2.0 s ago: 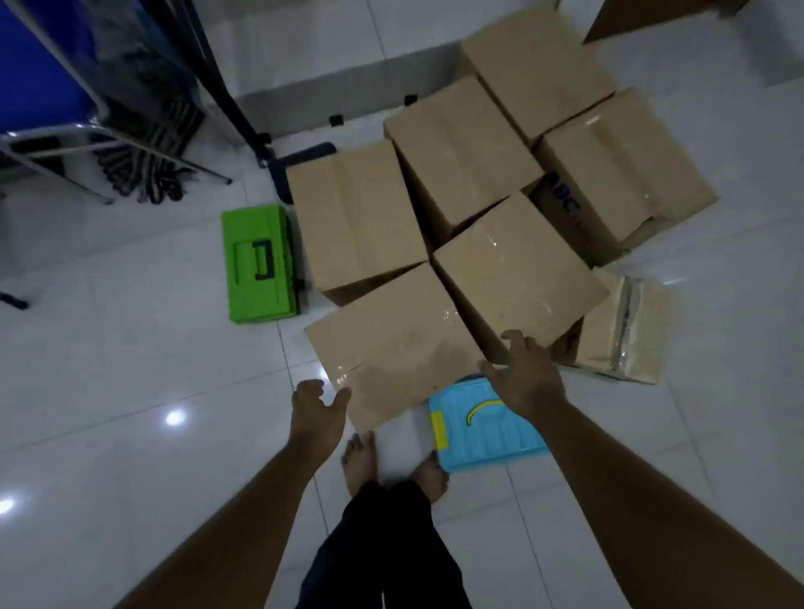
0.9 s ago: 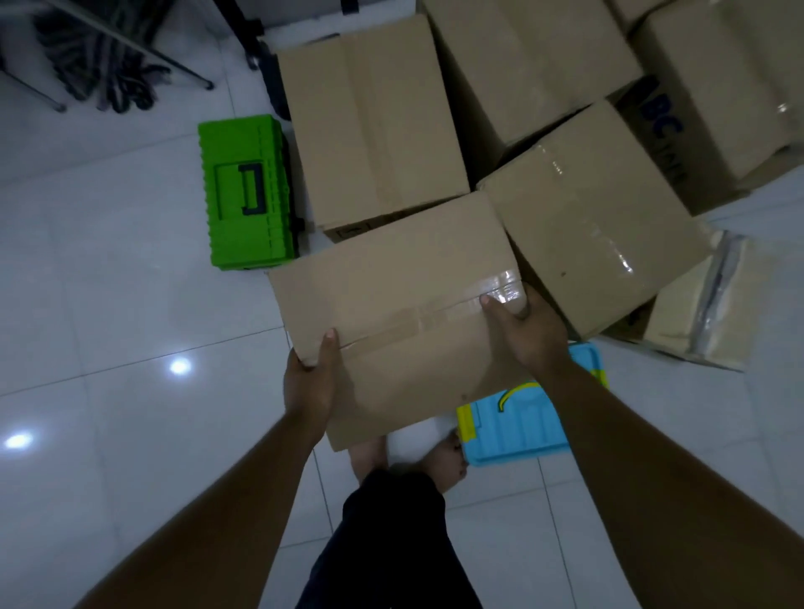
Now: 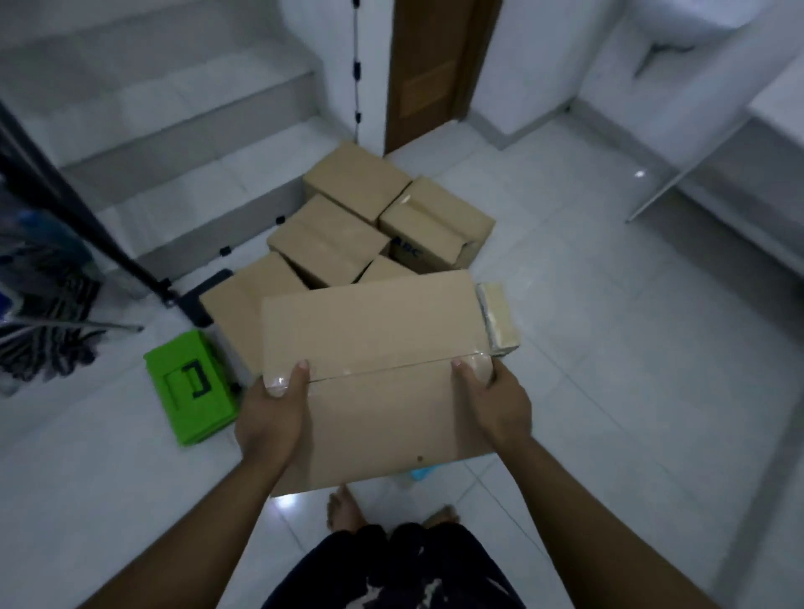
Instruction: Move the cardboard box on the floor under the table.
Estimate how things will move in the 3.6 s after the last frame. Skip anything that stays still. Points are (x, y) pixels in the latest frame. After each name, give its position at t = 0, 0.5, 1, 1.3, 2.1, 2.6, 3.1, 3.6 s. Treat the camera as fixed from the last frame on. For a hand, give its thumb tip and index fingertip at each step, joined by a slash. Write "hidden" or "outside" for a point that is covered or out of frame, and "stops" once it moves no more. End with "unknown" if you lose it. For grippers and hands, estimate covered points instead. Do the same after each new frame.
cardboard box with clear tape and a small spot: (379, 377) (552, 379) (755, 415) (790, 407) outside outside outside outside
left hand: (299, 360)/(287, 376) (530, 326)/(487, 331) (799, 360)/(714, 358) outside/(776, 334) outside outside outside outside
right hand: (460, 357)/(475, 360) (685, 413)/(674, 418) outside outside outside outside outside outside

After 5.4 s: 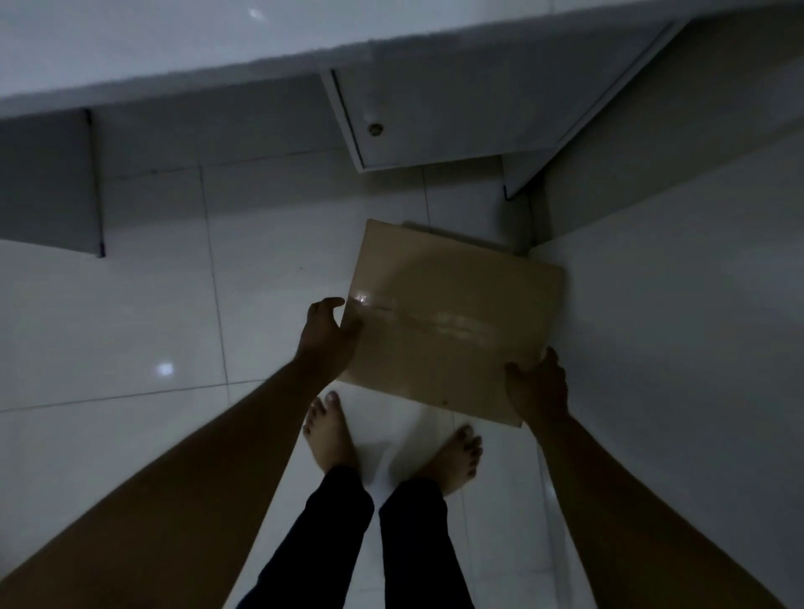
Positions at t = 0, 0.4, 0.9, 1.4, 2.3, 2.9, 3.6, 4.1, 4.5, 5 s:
left hand: (362, 309)/(341, 296) (284, 415)/(262, 377) outside outside outside outside outside unknown
right hand: (507, 362)/(548, 351) (515, 369)/(553, 331) outside/(435, 492) outside unknown

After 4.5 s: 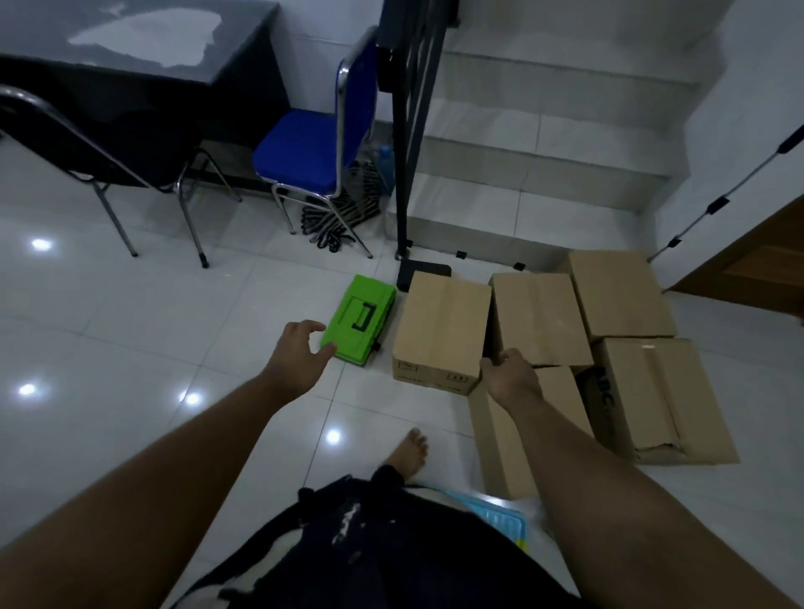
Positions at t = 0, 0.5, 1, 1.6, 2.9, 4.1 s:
large cardboard box with brown tape: (442, 329) (442, 329) (442, 329) (441, 329) (516, 234) outside
left hand: (333, 346)/(322, 331) (384, 273)/(376, 261) (401, 261)/(394, 253) (424, 312)/(411, 308) (487, 185)/(483, 183) outside
right hand: (483, 358)/(500, 356) (491, 290)/(505, 291) (482, 273)/(498, 277) (467, 317)/(481, 321) (555, 234)/(592, 258) outside

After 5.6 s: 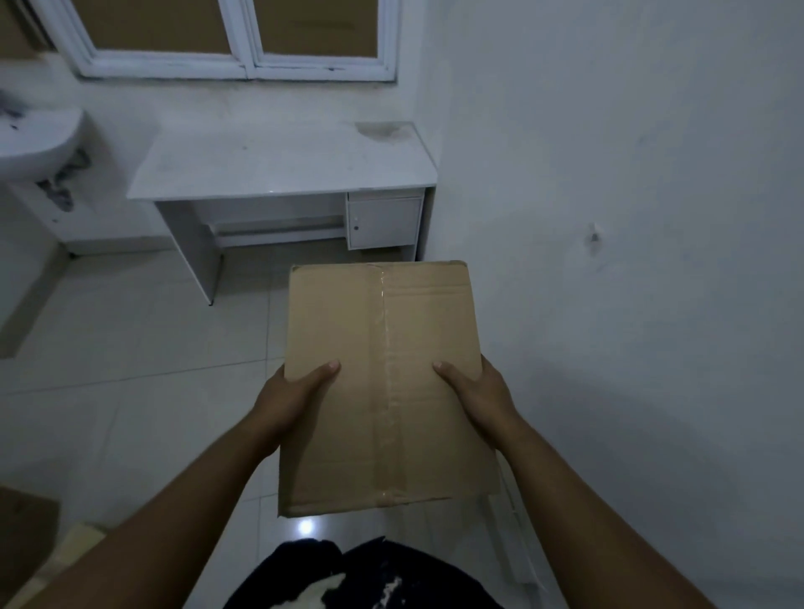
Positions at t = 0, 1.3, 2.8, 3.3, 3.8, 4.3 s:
large cardboard box with brown tape: (386, 383) (353, 256) (377, 278) stops
left hand: (335, 362)/(312, 361) (317, 205)/(303, 223) (382, 256)/(380, 273) (348, 259)/(344, 268) (290, 250)/(279, 260) (231, 303)/(217, 320)
right hand: (438, 361)/(453, 351) (374, 198)/(383, 201) (367, 233)/(362, 221) (384, 240)/(384, 236) (365, 227)/(358, 224) (322, 231)/(312, 226)

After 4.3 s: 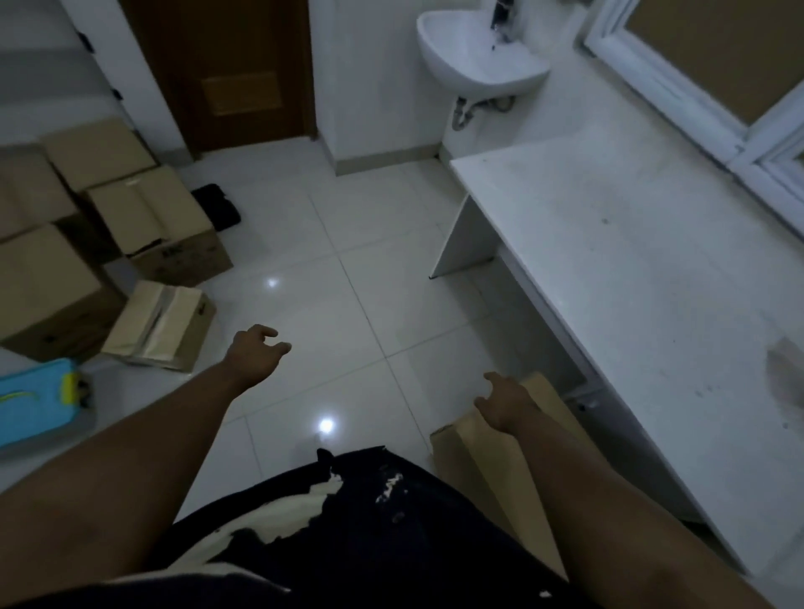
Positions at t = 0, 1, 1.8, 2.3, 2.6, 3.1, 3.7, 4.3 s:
left hand: (290, 344)/(274, 337) outside (5, 210)/(0, 217) outside outside (67, 164)/(62, 175) (117, 209)/(111, 230) (106, 182)/(109, 205)
right hand: (476, 399)/(488, 375) (198, 302)/(218, 284) (160, 175)/(183, 171) (104, 141)/(135, 141) (102, 124)/(132, 127) (138, 133)/(161, 136) (168, 187)/(194, 186) (167, 168)/(178, 176)

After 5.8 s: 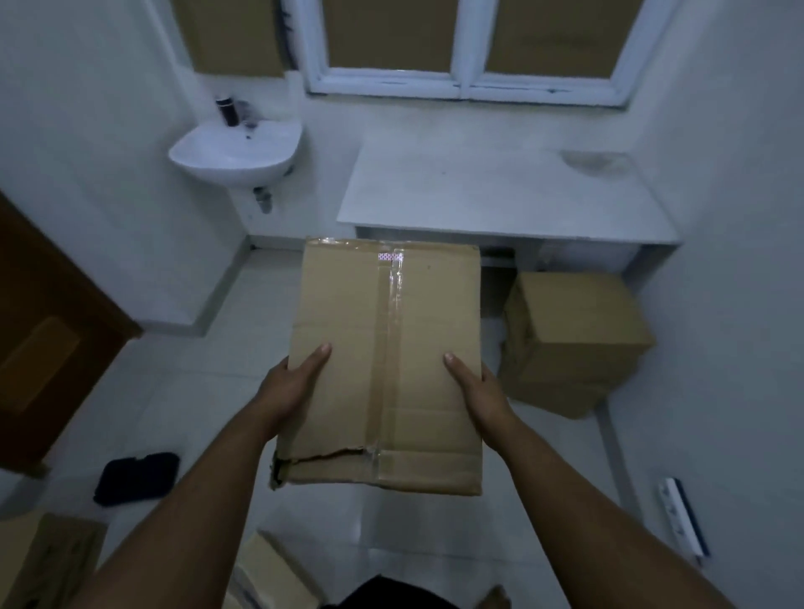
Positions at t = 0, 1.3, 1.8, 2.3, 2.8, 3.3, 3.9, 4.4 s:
cardboard box with a torn flap: (384, 364) (572, 452) (553, 481) (547, 480) (547, 468) (547, 468) (547, 468) hidden
left hand: (331, 341)/(312, 351) (606, 365)/(577, 373) (579, 406)/(562, 408) (563, 422)/(550, 418) (563, 436)/(548, 434) (514, 476)/(498, 472) outside outside
right hand: (447, 356)/(453, 352) (688, 428)/(676, 446) (633, 459)/(628, 472) (608, 464)/(619, 480) (642, 450)/(643, 457) (646, 473)/(641, 471) (488, 536)/(484, 510) outside

